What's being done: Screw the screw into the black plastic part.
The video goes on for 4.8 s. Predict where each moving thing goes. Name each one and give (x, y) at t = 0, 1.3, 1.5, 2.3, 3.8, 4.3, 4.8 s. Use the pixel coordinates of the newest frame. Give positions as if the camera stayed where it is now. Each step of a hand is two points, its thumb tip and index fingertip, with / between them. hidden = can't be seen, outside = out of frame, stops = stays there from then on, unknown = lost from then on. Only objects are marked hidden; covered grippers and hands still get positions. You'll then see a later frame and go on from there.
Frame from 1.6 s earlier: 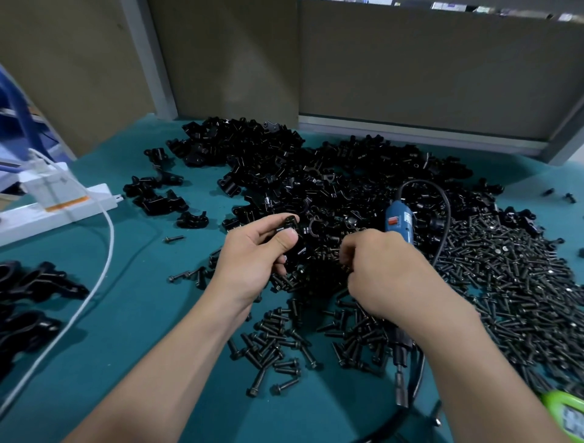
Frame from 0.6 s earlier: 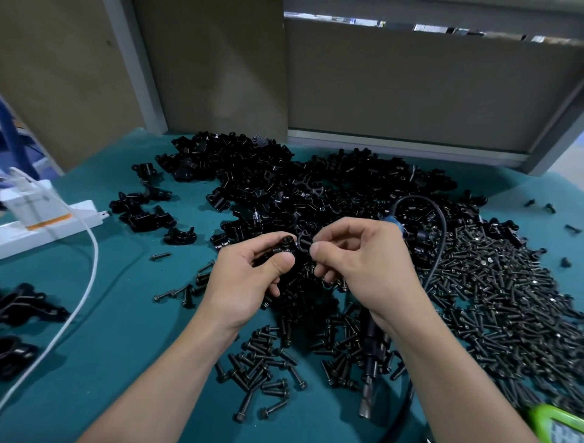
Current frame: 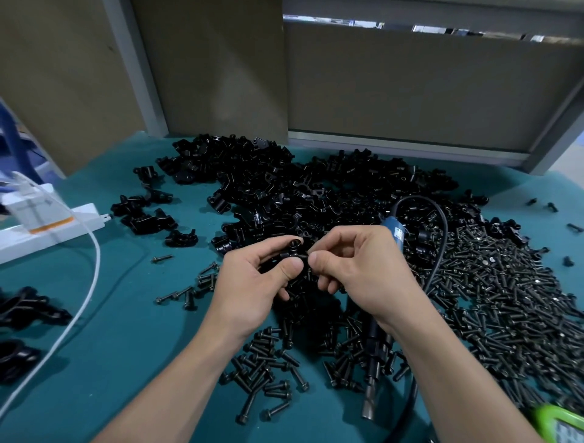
left hand: (299, 261)/(301, 237) (291, 261)/(289, 237) (300, 261)/(297, 239) (297, 259)/(303, 240) (308, 266)/(315, 242) (305, 268)/(317, 249) (301, 266)/(305, 241)
right hand: (309, 256)/(313, 260) (305, 254)/(303, 259) (306, 251)/(304, 266) (307, 248)/(307, 262) (306, 244)/(311, 270) (307, 249)/(320, 281) (303, 246)/(308, 274)

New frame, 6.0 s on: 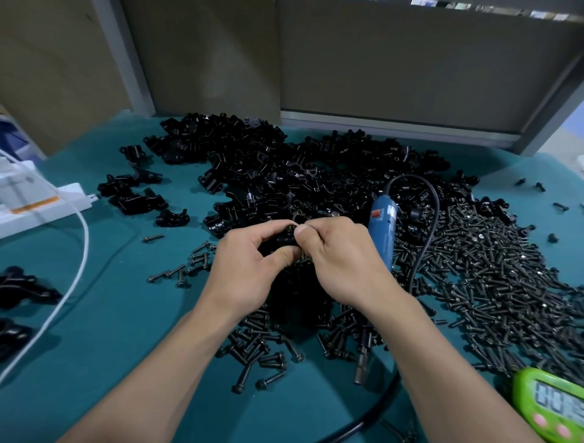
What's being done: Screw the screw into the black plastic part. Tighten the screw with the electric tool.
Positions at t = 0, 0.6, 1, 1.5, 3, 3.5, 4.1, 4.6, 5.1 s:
black plastic clamp part: (282, 239) (277, 232) (270, 229) (283, 240) (271, 242) (271, 245) (270, 250) (274, 253) (258, 237)
blue electric screwdriver: (381, 237) (387, 251) (387, 195) (408, 197) (397, 196) (389, 195) (389, 189) (395, 172) (420, 186)
dark metal screw: hidden (296, 231) (290, 228) (304, 244) hidden hidden hidden hidden hidden
left hand: (298, 246)/(297, 220) (289, 238)/(285, 213) (286, 234)/(283, 212) (294, 243)/(294, 217) (291, 254)/(292, 232) (288, 263)/(291, 239) (284, 269)/(279, 262) (294, 274)/(295, 262) (282, 257)/(279, 246)
right hand: (299, 222)/(313, 260) (368, 229)/(383, 231) (378, 166)/(374, 164) (393, 174)/(404, 181) (378, 173)/(390, 177) (374, 175)/(387, 179) (372, 167)/(386, 162) (369, 158)/(385, 143) (418, 162)/(419, 150)

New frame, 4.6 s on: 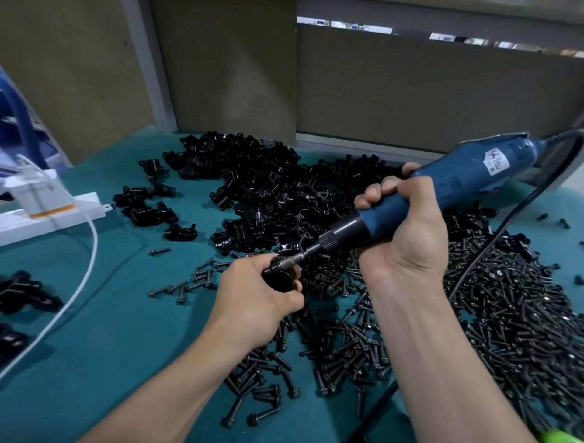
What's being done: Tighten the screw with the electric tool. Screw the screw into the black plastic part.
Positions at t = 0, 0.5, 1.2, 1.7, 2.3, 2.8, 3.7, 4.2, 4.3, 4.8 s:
black plastic clamp part: (278, 275) (263, 257) (274, 258) (273, 258) (274, 266) (277, 259) (282, 258) (281, 254) (282, 254) (286, 257)
blue electric screwdriver: (406, 203) (433, 219) (378, 235) (388, 239) stops
dark metal screw: hidden hidden hidden hidden hidden (317, 258) (300, 260) (302, 258) (304, 259) (308, 259)
left hand: (297, 298)/(299, 287) (286, 280)/(283, 268) (304, 268)/(287, 246) (290, 273)/(291, 251) (275, 281)/(287, 255) (301, 281)/(300, 250) (296, 280)/(304, 269) (303, 273)/(305, 257) (306, 273)/(306, 255) (312, 276)/(309, 256)
right hand: (381, 185)/(398, 171) (432, 192)/(432, 180) (364, 225)/(377, 242) (352, 273)/(355, 283) (345, 319)/(343, 313) (327, 266)/(324, 273) (303, 265)/(303, 267) (304, 247)/(319, 283) (308, 257)/(315, 272) (312, 251)/(321, 279)

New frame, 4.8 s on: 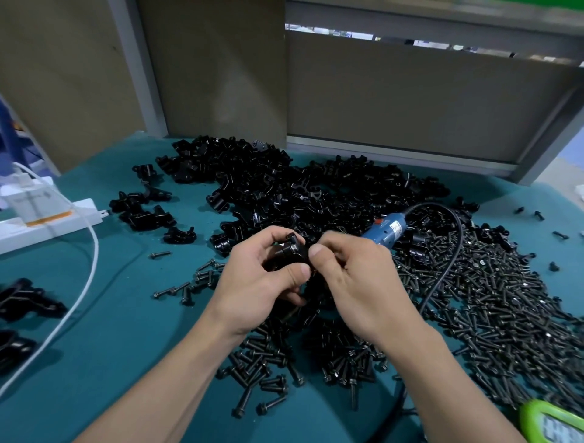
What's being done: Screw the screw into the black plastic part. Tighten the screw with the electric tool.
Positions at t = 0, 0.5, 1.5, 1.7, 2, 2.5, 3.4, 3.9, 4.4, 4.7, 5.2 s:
black plastic clamp part: (287, 254) (287, 253) (263, 244) (261, 244) (263, 246) (279, 255) (294, 278) (288, 275) (292, 279) stops
blue electric screwdriver: (382, 235) (382, 235) (355, 255) (356, 250) (355, 254) (385, 240) (418, 252) (415, 250) (411, 254) stops
dark metal screw: (308, 255) (306, 256) (281, 242) (280, 244) hidden hidden (311, 279) (307, 281) hidden hidden hidden
left hand: (312, 270)/(309, 251) (311, 266)/(308, 250) (285, 254)/(281, 241) (281, 255)/(274, 240) (278, 253)/(272, 235) (298, 260)/(300, 245) (306, 295)/(312, 274) (303, 290)/(307, 270) (307, 294)/(315, 274) (307, 296)/(316, 276) (325, 283)/(317, 271)
right hand: (311, 248)/(321, 273) (311, 251)/(316, 268) (345, 243)/(359, 274) (338, 238)/(369, 262) (341, 240)/(354, 249) (359, 221)/(362, 210) (394, 223)/(405, 229) (392, 225)/(404, 228) (386, 228)/(398, 234) stops

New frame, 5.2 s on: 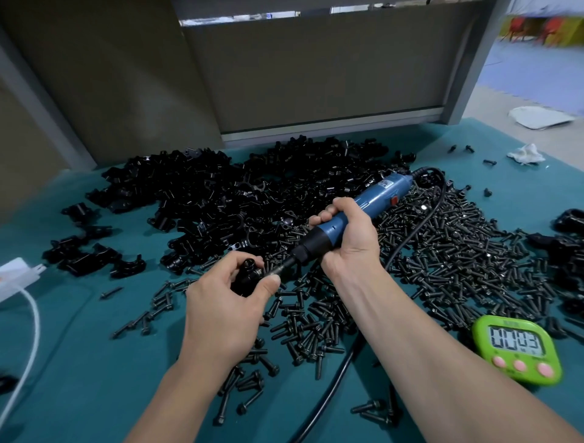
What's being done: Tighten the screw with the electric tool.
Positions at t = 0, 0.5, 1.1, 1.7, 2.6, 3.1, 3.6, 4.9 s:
black plastic clamp part: (246, 277) (242, 277) (240, 283) (242, 275) (251, 284) (239, 277) (225, 260) (248, 262)
blue electric screwdriver: (343, 222) (343, 218) (358, 206) (346, 202) (346, 194) (331, 216) (320, 221) (333, 235)
left hand: (276, 272)/(264, 263) (269, 272)/(262, 270) (252, 265)/(256, 263) (269, 269)/(264, 258) (279, 280)/(272, 294) (231, 254)/(247, 261) (249, 262)/(233, 224) (225, 248)/(228, 288)
right hand: (325, 203)/(336, 206) (322, 200)/(334, 203) (343, 180)/(343, 170) (324, 180)/(338, 174) (319, 174)/(331, 163) (319, 197)/(324, 191) (303, 207)/(324, 192) (253, 260)/(255, 250)

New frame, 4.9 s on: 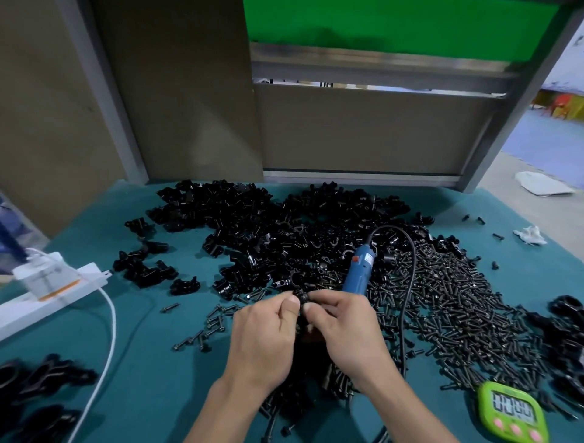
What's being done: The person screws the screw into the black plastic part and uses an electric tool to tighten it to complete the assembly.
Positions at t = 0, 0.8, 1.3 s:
black plastic clamp part: (302, 306) (55, 395) outside
left hand: (291, 295)/(289, 328) (8, 407)/(51, 386) outside
right hand: (304, 303)/(303, 294) (88, 385)/(63, 370) (22, 401)/outside

